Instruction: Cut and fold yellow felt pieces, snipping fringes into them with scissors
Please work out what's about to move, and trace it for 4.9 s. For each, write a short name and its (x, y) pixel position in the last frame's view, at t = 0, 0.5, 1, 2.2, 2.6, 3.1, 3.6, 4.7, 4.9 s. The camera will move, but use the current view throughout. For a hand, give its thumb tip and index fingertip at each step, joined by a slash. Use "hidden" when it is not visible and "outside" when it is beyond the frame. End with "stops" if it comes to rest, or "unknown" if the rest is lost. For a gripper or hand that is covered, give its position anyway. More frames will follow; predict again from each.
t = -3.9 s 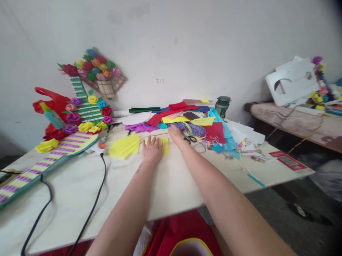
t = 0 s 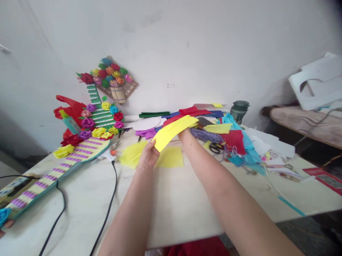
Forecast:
long yellow felt strip: (174, 129) (165, 125) (164, 131) (175, 145) (177, 155) (178, 148) (182, 140) (178, 157) (177, 157)
left hand: (156, 140)/(156, 135) (152, 140)/(151, 138) (152, 141)/(151, 137) (152, 146)/(151, 153) (157, 147)/(156, 153) (154, 146)/(154, 150) (164, 155)/(160, 157) (163, 151)/(160, 152) (163, 151)/(160, 153)

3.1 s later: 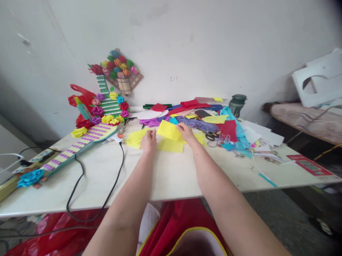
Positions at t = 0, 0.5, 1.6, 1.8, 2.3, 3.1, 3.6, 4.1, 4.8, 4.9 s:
long yellow felt strip: (177, 134) (181, 128) (176, 142) (176, 142) (176, 141) (175, 141) (174, 141) (175, 142) stops
left hand: (156, 131)/(156, 135) (164, 140)/(161, 141) (164, 136)/(161, 137) (163, 135)/(161, 137) (163, 134)/(160, 136) (162, 134)/(158, 133) (160, 134)/(156, 129) (163, 135)/(159, 131) (164, 138)/(160, 139) (164, 138)/(161, 138)
right hand: (176, 127)/(176, 129) (185, 122)/(184, 125) (174, 132)/(174, 133) (173, 131)/(173, 134) (175, 132)/(175, 134) (172, 133)/(173, 136) (172, 133)/(173, 130) (172, 134)/(175, 137) (171, 136)/(178, 137) (171, 136)/(179, 137)

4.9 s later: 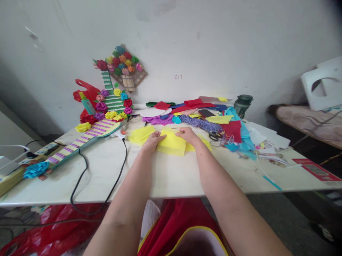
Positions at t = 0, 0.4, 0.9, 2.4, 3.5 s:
right hand: (175, 134)/(182, 136) (175, 135)/(183, 135) (179, 127)/(178, 128) (176, 133)/(181, 140) (179, 135)/(177, 133)

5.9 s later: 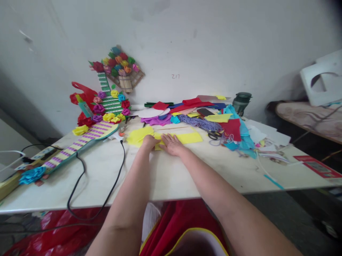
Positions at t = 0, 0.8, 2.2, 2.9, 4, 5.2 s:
left hand: (161, 141)/(158, 142) (172, 136)/(169, 133) unknown
right hand: (159, 144)/(161, 136) (159, 149)/(157, 136) (180, 132)/(180, 131) (175, 133)/(176, 133) (176, 132)/(175, 134) (215, 133)/(215, 130)

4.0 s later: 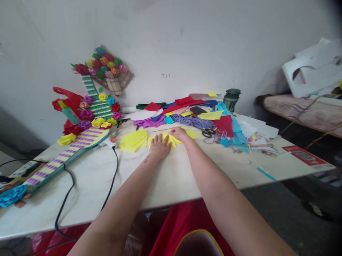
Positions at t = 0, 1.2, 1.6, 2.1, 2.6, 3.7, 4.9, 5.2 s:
black-handled scissors: (207, 132) (205, 130) (202, 132) (203, 132) (202, 131) (173, 131) (185, 132) (185, 132)
right hand: (170, 132)/(170, 134) (208, 131)/(209, 128) (204, 131)/(204, 128) (204, 130)/(205, 125) (199, 131)/(204, 134) (171, 134)/(172, 133) (172, 140)/(168, 137) (172, 140)/(167, 136)

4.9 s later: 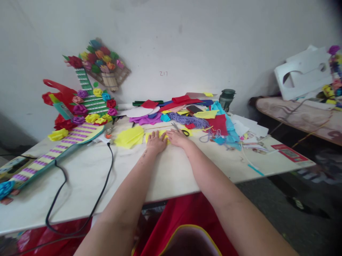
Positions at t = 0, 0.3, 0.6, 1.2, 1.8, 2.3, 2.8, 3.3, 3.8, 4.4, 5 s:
left hand: (167, 138)/(164, 133) (167, 138)/(164, 132) (165, 136)/(161, 128) (143, 131)/(142, 136) (151, 132)/(141, 131) (151, 132)/(139, 131) (160, 135)/(139, 125) (158, 137)/(140, 125) (158, 137)/(141, 127) (157, 137)/(148, 134) (156, 136)/(154, 130)

